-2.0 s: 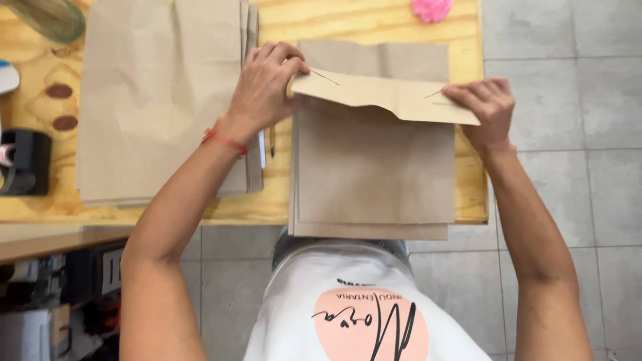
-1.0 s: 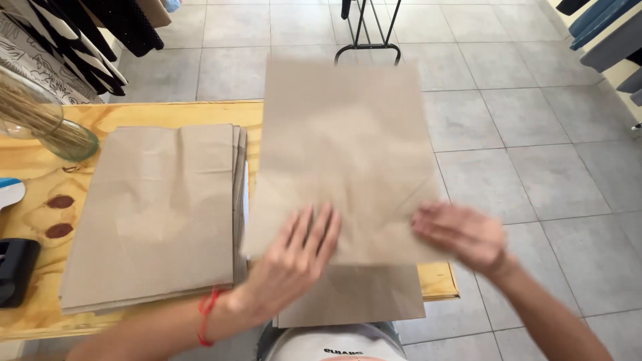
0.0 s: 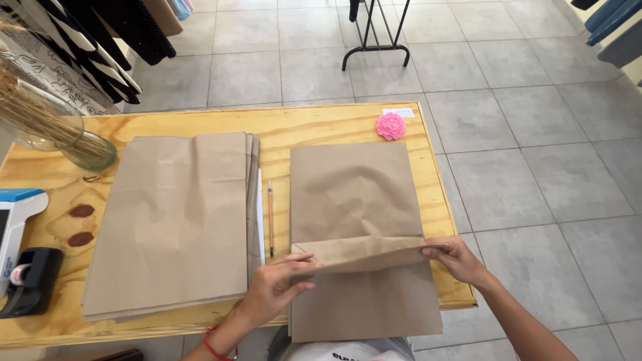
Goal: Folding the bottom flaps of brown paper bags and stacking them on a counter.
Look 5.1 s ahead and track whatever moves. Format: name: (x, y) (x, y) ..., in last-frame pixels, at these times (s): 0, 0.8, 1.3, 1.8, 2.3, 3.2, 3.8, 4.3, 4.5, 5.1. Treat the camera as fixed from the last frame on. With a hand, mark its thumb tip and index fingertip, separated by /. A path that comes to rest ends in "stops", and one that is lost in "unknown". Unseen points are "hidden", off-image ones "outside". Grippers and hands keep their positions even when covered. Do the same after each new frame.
brown paper bag: (356, 216) (356, 228) (359, 229) (359, 246) (362, 238) (378, 225) (378, 229) (380, 248) (374, 244) (377, 151)
left hand: (312, 282)/(317, 271) (318, 272)/(299, 274) (317, 269)/(308, 271) (315, 274)/(320, 263) (310, 267)/(310, 264) (293, 266)/(294, 266) (308, 234)/(277, 198) (315, 190)/(283, 193) (308, 203)/(322, 215) (273, 208)/(287, 201)
right hand: (423, 252)/(419, 260) (420, 259)/(414, 255) (422, 250)/(415, 248) (418, 261)/(406, 262) (418, 249)/(415, 252) (453, 249)/(453, 249) (432, 247)/(428, 229) (462, 281)/(473, 276) (458, 255)/(460, 247) (506, 145)/(582, 95)

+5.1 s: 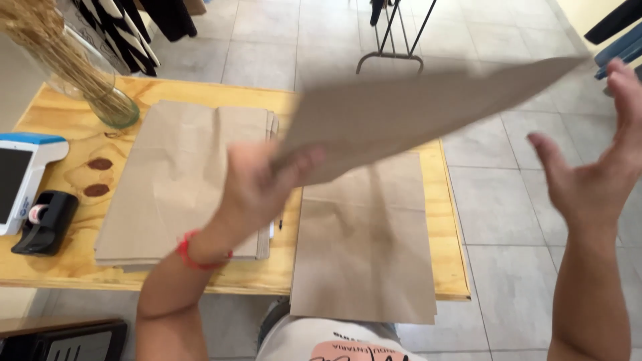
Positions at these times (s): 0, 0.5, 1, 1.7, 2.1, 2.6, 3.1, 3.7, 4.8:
brown paper bag: (411, 115) (409, 173) (370, 217) (386, 220) (381, 207) (378, 203) (380, 204) (377, 225) (372, 218)
left hand: (308, 159)/(321, 155) (293, 176)/(285, 153) (306, 246)/(326, 243) (328, 258)/(351, 250) (333, 260)/(342, 252) (322, 254)/(328, 248) (325, 259)/(312, 255) (317, 285)/(321, 280) (323, 239)/(298, 246)
right hand: (523, 132)/(598, 85) (507, 206)/(503, 200) (460, 232)/(454, 206) (391, 274)/(369, 248) (392, 253)/(381, 251) (388, 240)/(406, 235) (397, 227)/(418, 229) (459, 259)/(434, 248) (417, 246)/(404, 240)

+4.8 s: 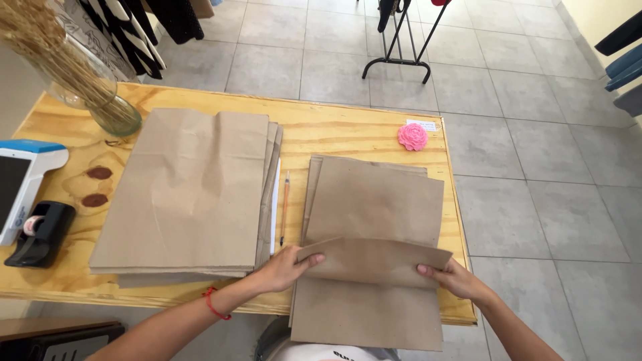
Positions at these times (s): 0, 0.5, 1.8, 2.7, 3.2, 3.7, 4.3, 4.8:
brown paper bag: (375, 236) (375, 234) (358, 217) (370, 216) (379, 232) (375, 221) (382, 219) (382, 214)
left hand: (324, 259)/(298, 264) (311, 287)/(331, 285) (324, 251)/(320, 264) (355, 253)/(360, 237) (368, 280)/(376, 223) (357, 234)/(369, 218) (350, 244)/(366, 224) (357, 231)/(380, 209)
right hand: (421, 266)/(408, 258) (455, 292)/(420, 282) (391, 286)/(394, 253) (384, 263)/(384, 226) (394, 262)/(377, 215) (396, 257)/(388, 223) (396, 263)/(395, 229) (412, 241)/(395, 209)

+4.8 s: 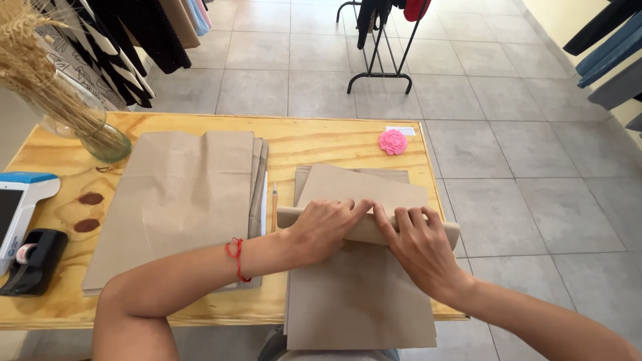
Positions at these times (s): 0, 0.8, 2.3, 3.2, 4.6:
brown paper bag: (366, 213) (367, 198) (348, 346) (371, 322) (380, 233)
left hand: (344, 231)/(363, 208) (334, 212)/(362, 170) (308, 359)/outside (323, 345)/(331, 304) (313, 230)/(311, 219)
right hand: (397, 236)/(377, 206) (396, 222)/(406, 207) outside/(385, 313) (419, 337)/(419, 314) (458, 263)/(456, 243)

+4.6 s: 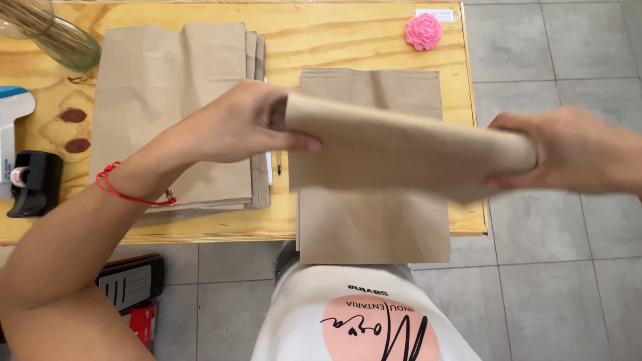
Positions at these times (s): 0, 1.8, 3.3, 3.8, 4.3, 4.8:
brown paper bag: (401, 148) (381, 127) (412, 198) (409, 140) (371, 150) (378, 165)
left hand: (320, 147)/(317, 134) (329, 180)/(347, 149) (306, 166)/(310, 162) (342, 251)/(313, 270) (327, 183)/(305, 182) (368, 114)/(353, 82)
right hand: (491, 182)/(491, 159) (504, 135)/(479, 95) (553, 218)/(486, 201) (435, 40)/(440, 29) (412, 35)/(420, 26) (378, 107)/(388, 75)

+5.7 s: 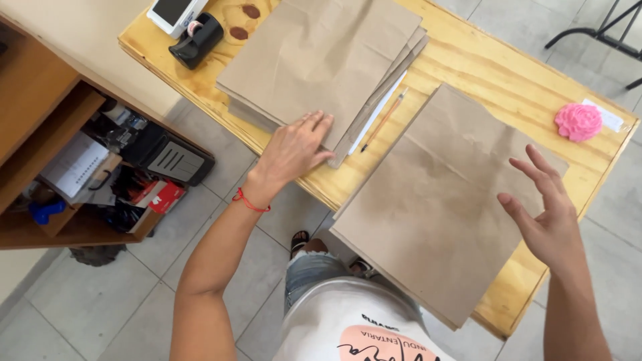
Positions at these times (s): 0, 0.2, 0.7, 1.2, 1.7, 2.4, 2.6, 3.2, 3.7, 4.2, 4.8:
brown paper bag: (319, 55) (319, 55) (308, 44) (285, 107) (337, 230) (309, 248) (321, 237) (385, 226) (440, 192) (447, 189) (448, 191)
left hand: (329, 153)/(328, 119) (330, 155)/(322, 127) (302, 118)/(292, 117) (234, 192)/(232, 185) (236, 118)/(272, 98) (258, 171)/(248, 171) (263, 156)/(244, 156) (292, 139)/(289, 128) (350, 187)/(363, 193) (390, 253)/(413, 247) (389, 250)/(409, 246)
right hand: (502, 196)/(512, 162) (484, 211)/(489, 176) (337, 202)/(348, 170) (365, 162)/(347, 140) (350, 276)/(373, 254) (350, 304)/(355, 313) (378, 313)/(370, 331) outside (468, 273)/(456, 273) (409, 266)/(408, 246) (412, 253)/(414, 231)

